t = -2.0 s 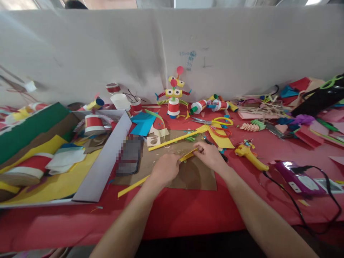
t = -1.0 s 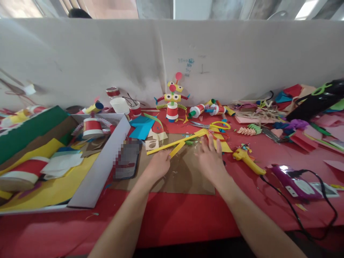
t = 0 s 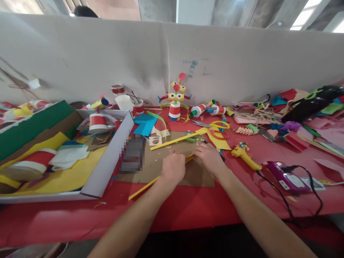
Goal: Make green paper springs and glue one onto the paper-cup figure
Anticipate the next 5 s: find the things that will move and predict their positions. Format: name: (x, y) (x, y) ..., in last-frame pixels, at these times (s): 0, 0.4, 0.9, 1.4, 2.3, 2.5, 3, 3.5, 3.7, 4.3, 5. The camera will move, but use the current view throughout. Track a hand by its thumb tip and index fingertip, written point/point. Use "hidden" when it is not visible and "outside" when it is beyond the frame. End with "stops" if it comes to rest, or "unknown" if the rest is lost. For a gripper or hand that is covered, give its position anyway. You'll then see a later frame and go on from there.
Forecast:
yellow paper strip: (161, 176) (162, 177) (161, 176) (162, 175) (161, 176) (162, 176) (175, 165) (176, 163) (177, 164) (174, 163) (180, 149)
yellow hot glue gun: (245, 156) (245, 156) (243, 154) (215, 161) (210, 158) (231, 149) (242, 155) stops
left hand: (180, 159)/(182, 162) (181, 161)/(180, 164) (182, 161)/(181, 163) (180, 161)/(180, 162) (180, 160)/(179, 161) (182, 162)/(180, 163) (181, 155)/(182, 160) (187, 155)/(184, 161) (186, 155)/(184, 161) (186, 153)/(188, 157) (176, 151)/(177, 151)
right hand: (196, 154)/(193, 155) (203, 152)/(198, 150) (245, 160)/(246, 154) (211, 167)/(209, 171) (207, 163)/(207, 162) (226, 153)/(231, 152) (207, 150)/(207, 146) (189, 149)/(189, 151) (197, 143)/(198, 145) (197, 141)/(197, 145) (221, 133)/(224, 131)

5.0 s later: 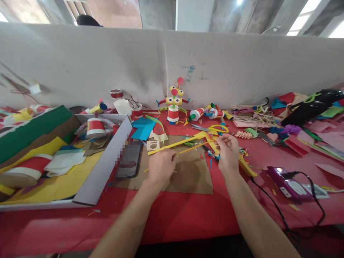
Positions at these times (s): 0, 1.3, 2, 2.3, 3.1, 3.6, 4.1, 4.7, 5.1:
yellow paper strip: (177, 154) (178, 172) (177, 174) (181, 172) (181, 172) (183, 170) (185, 147) (204, 136) (205, 141)
yellow hot glue gun: (244, 164) (202, 178) (188, 186) (202, 177) (203, 176) (225, 170) (242, 157) stops
left hand: (173, 156)/(175, 156) (164, 181)/(165, 183) (159, 189)/(164, 185) (159, 188)/(165, 185) (159, 187)/(165, 184) (159, 187)/(165, 184) (163, 172)/(163, 171) (184, 154)/(183, 158) (182, 154)/(180, 158)
right hand: (219, 138)/(223, 136) (200, 188)/(201, 194) (187, 194)/(191, 199) (200, 184)/(201, 186) (201, 184)/(201, 186) (221, 177)/(222, 179) (242, 161)/(244, 154) (181, 153)/(180, 152) (185, 150)/(185, 152)

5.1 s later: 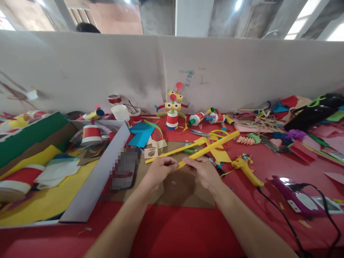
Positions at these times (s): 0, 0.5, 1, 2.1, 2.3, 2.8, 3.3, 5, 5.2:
yellow paper strip: (205, 150) (196, 153) (193, 140) (201, 150) (200, 152) (190, 147) (210, 160) (176, 151) (173, 152)
light green paper strip: (155, 126) (155, 126) (155, 126) (155, 126) (155, 126) (155, 126) (155, 126) (162, 131) (188, 143)
left hand: (182, 165)/(179, 168) (174, 165)/(171, 168) (169, 159)/(168, 162) (176, 165)/(176, 167) (177, 168)/(177, 170) (165, 160)/(166, 161) (174, 167)/(178, 169) (175, 160)/(172, 140) (195, 183)/(202, 172)
right hand: (184, 159)/(185, 162) (202, 146)/(204, 146) (215, 141)/(212, 141) (179, 165)/(179, 167) (182, 162)/(180, 162) (231, 136)/(234, 138) (181, 163)/(181, 163) (202, 146)/(198, 142) (198, 149)/(193, 143)

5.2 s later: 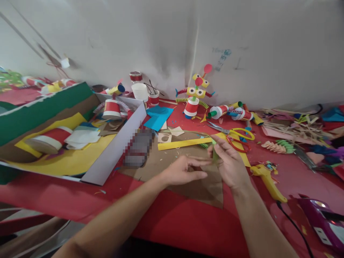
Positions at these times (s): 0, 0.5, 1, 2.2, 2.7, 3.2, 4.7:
light green paper strip: (204, 135) (174, 145) (172, 137) (165, 148) (165, 148) (166, 145) (173, 149)
left hand: (209, 178)/(217, 169) (178, 136)/(184, 136) (176, 134)/(178, 122) (195, 154)/(194, 148) (194, 150)/(193, 149) (192, 149)/(190, 147) (191, 149)/(190, 147)
right hand: (218, 143)/(212, 136) (201, 160)/(201, 158) (211, 146)/(210, 145) (202, 151)/(201, 151) (201, 151)/(203, 148) (204, 150)/(203, 149) (202, 151)/(200, 149)

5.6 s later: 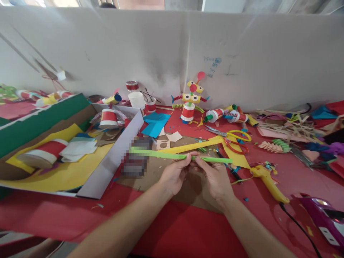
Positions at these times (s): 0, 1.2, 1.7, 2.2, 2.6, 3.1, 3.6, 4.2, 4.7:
light green paper strip: (180, 156) (206, 160) (217, 163) (213, 162) (210, 162) (211, 162) (219, 160) (221, 158) (238, 145)
left hand: (192, 154)/(197, 153) (185, 151)/(182, 152) (192, 157)/(190, 154) (189, 156)/(189, 152) (188, 155)/(185, 155) (187, 154)/(182, 154) (174, 146)/(172, 145) (174, 144)/(173, 143) (194, 157)/(192, 157)
right hand: (197, 159)/(195, 155) (196, 159)/(197, 153) (197, 158)/(197, 159) (198, 158)/(197, 158) (197, 159)/(197, 159) (197, 159)/(197, 160) (203, 155)/(203, 155) (206, 154)/(207, 153) (216, 148)/(215, 147)

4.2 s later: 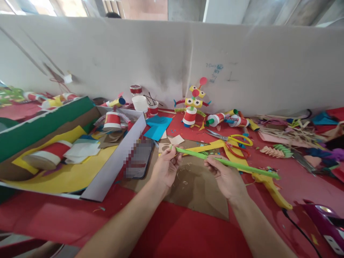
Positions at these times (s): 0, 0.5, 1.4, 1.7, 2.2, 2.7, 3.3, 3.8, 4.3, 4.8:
light green paper strip: (224, 162) (240, 149) (226, 151) (219, 149) (211, 147) (177, 167) (171, 173) (169, 167) (168, 172) (189, 164)
left hand: (176, 147)/(176, 146) (196, 161)/(195, 161) (190, 160)/(187, 162) (184, 157)/(181, 159) (175, 152)/(172, 154) (197, 165)/(201, 156) (194, 166)/(194, 174) (189, 165)/(193, 165) (192, 164)/(194, 165) (191, 163)/(190, 172)
right hand: (209, 158)/(209, 157) (218, 152)/(218, 151) (214, 154)/(215, 150) (228, 149)/(230, 147) (253, 143)/(259, 143) (219, 153)/(223, 151) (207, 159)/(209, 154) (209, 156)/(205, 153) (203, 161)/(204, 155) (230, 149)/(232, 147)

